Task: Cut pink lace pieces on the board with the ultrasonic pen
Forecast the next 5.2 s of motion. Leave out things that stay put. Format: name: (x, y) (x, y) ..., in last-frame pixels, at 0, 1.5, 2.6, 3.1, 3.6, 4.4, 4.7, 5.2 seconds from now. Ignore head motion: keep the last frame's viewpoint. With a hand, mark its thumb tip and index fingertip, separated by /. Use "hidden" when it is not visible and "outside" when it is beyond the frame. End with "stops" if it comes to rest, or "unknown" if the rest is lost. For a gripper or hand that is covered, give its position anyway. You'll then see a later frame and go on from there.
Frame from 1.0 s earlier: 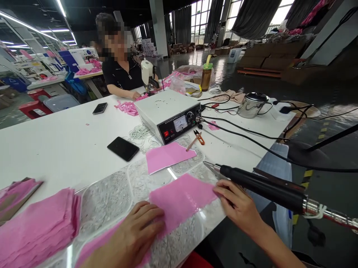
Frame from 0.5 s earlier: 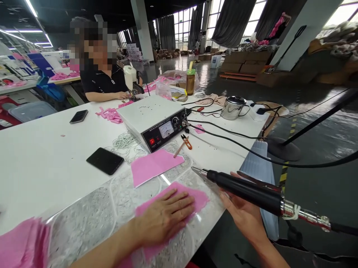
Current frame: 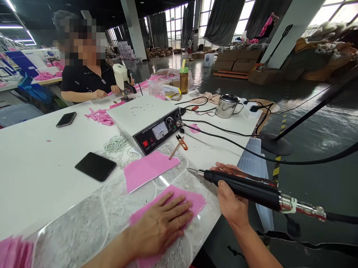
black ultrasonic cutting pen: (247, 188) (298, 215) (295, 216) (255, 239) (218, 260) outside outside outside
left hand: (182, 232)/(195, 213) (188, 242)/(199, 215) (191, 245)/(200, 215) (151, 236)/(163, 223) (151, 264)/(156, 238) (154, 267)/(159, 236) (155, 267)/(159, 237) (148, 264)/(154, 241)
right hand: (219, 180)/(224, 167) (272, 203)/(261, 196) (264, 208)/(254, 200) unknown

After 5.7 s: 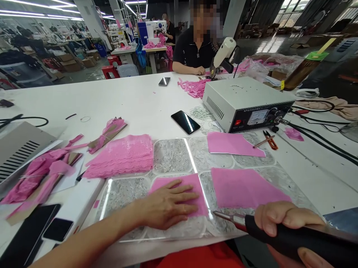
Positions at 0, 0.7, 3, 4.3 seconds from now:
black ultrasonic cutting pen: (305, 241) (298, 245) (185, 214) (145, 235)
left hand: (188, 220)/(197, 213) (185, 219)/(192, 212) (153, 204)/(157, 198) (155, 203)/(156, 195)
right hand: (309, 246)/(290, 227) (293, 247)/(278, 231) (187, 216)/(183, 203) (147, 244)/(141, 229)

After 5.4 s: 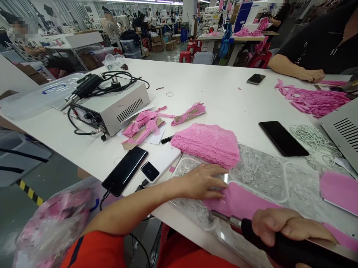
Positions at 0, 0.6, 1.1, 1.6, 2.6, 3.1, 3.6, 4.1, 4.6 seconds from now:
black ultrasonic cutting pen: (299, 250) (283, 237) (317, 245) outside hidden hidden hidden outside hidden
left hand: (224, 199)/(225, 189) (223, 199)/(226, 190) (222, 190)/(224, 187) (221, 202)/(234, 201) (228, 210)/(248, 212) (226, 208)/(249, 213) (224, 208)/(247, 212) (225, 208)/(249, 213) (229, 214)/(249, 214)
right hand: (299, 257)/(288, 234) (276, 235)/(268, 220) (310, 241)/(297, 223) (331, 206)/(327, 194) outside outside outside outside outside

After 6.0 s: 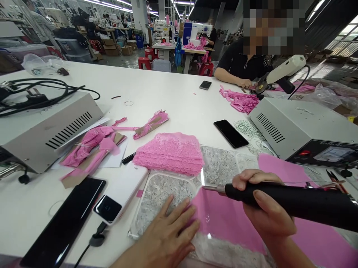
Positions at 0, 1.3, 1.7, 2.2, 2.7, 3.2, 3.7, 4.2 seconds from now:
black ultrasonic cutting pen: (288, 201) (266, 215) (254, 220) (246, 226) outside outside (324, 207) outside
left hand: (190, 241)/(200, 223) (172, 247)/(187, 235) (174, 251)/(187, 237) (175, 250)/(187, 237) (176, 229)/(192, 225) (192, 228)/(203, 216) stops
right hand: (256, 189)/(254, 183) (245, 208)/(241, 200) (240, 214)/(234, 207) (226, 221)/(222, 216) (340, 203)/(324, 183) (321, 203)/(317, 190) (291, 194)/(287, 187) (318, 199)/(315, 190)

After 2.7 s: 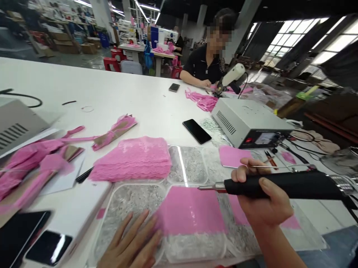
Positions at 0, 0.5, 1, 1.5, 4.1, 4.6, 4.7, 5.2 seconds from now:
black ultrasonic cutting pen: (280, 185) (276, 191) (253, 186) (275, 186) (318, 202) (331, 218) (332, 217) (347, 197)
left hand: (145, 243)/(162, 234) (162, 236)/(173, 220) stops
right hand: (262, 180)/(253, 167) (253, 183)/(250, 173) (234, 181)/(231, 175) (252, 180)/(249, 173) (291, 196)/(284, 188) (303, 211)/(292, 202) (301, 211)/(290, 203) (313, 188)/(308, 180)

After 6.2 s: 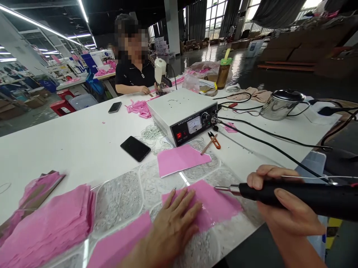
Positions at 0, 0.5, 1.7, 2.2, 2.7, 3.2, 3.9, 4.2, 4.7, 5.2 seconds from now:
black ultrasonic cutting pen: (299, 198) (297, 193) (324, 212) (288, 192) (271, 185) (270, 182) (353, 207) outside outside (357, 218)
left hand: (195, 225)/(201, 203) (201, 226)/(208, 201) (196, 221)/(212, 202) (197, 225)/(212, 203) (198, 225)/(212, 204) (197, 224)/(212, 203) (197, 218)/(212, 201) stops
right hand: (276, 188)/(272, 177) (276, 186)/(271, 174) (314, 211)/(312, 195) (265, 185)/(260, 174) (249, 178)/(246, 168) (248, 179)/(245, 170) (327, 202)/(310, 188) (336, 211)/(316, 193) (341, 214)/(323, 195) (329, 211)/(311, 194)

